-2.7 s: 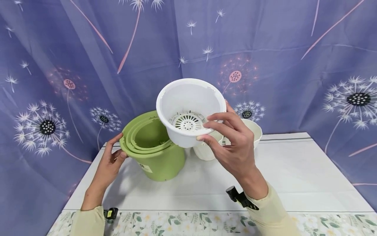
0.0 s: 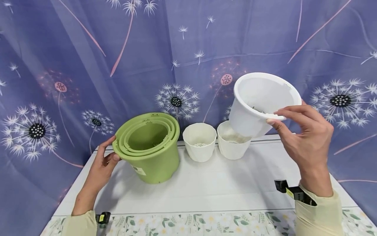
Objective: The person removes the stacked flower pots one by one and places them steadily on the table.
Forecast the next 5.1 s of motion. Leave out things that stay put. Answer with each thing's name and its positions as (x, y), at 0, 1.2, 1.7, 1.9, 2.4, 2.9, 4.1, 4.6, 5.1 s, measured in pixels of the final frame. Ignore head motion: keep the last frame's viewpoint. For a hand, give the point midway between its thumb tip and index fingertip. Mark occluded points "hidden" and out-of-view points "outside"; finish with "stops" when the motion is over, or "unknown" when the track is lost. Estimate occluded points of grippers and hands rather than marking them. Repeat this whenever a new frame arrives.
white round-rimmed plastic flower pot: (263, 105) (284, 108) (288, 111) (287, 113) (288, 119) (285, 124) (279, 135) (277, 137) (277, 137)
right hand: (275, 116) (296, 116) (298, 119) (297, 121) (299, 124) (298, 131) (294, 140) (291, 142) (290, 144)

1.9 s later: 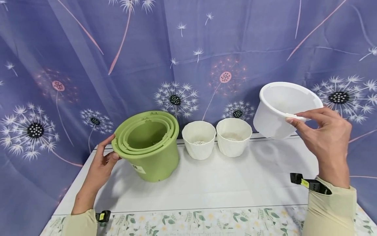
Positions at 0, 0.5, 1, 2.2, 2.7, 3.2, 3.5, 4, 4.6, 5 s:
white round-rimmed plastic flower pot: (286, 110) (287, 116) (284, 121) (278, 132) (276, 134) stops
right hand: (296, 118) (298, 121) (297, 128) (292, 137) (290, 139) (289, 141) (288, 141) (287, 140) (288, 139) (288, 135)

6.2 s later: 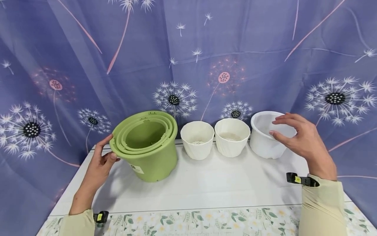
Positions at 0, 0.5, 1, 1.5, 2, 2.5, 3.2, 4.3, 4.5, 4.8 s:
right hand: (275, 129) (270, 127) (266, 127) (259, 127) (251, 126) (244, 129) (236, 130) (218, 135) (213, 136) (203, 137)

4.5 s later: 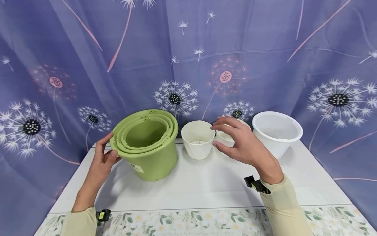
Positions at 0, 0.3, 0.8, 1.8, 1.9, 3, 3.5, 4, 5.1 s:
right hand: (214, 137) (204, 137) (191, 139) (173, 141) (171, 140) (157, 144) (153, 147) (155, 145) (156, 145)

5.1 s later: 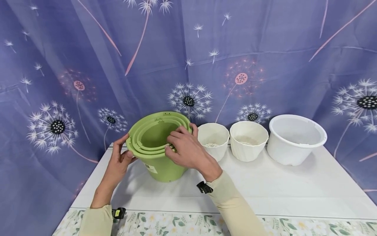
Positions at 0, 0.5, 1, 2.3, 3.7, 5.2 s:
small green plastic flower pot: (159, 136) (160, 134) (161, 132) (159, 129) (161, 118) (173, 108)
right hand: (170, 147) (170, 146) (168, 145) (169, 144) (173, 137) (185, 134)

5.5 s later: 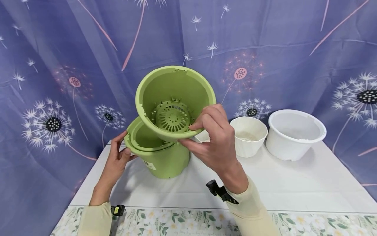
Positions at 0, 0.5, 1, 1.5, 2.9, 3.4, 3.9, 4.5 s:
small green plastic flower pot: (176, 104) (180, 107) (183, 110) (190, 117) (202, 138) (206, 144) (210, 157) (213, 160)
right hand: (187, 132) (189, 135) (193, 138) (200, 147) (217, 170) (222, 178) (229, 189) (230, 188)

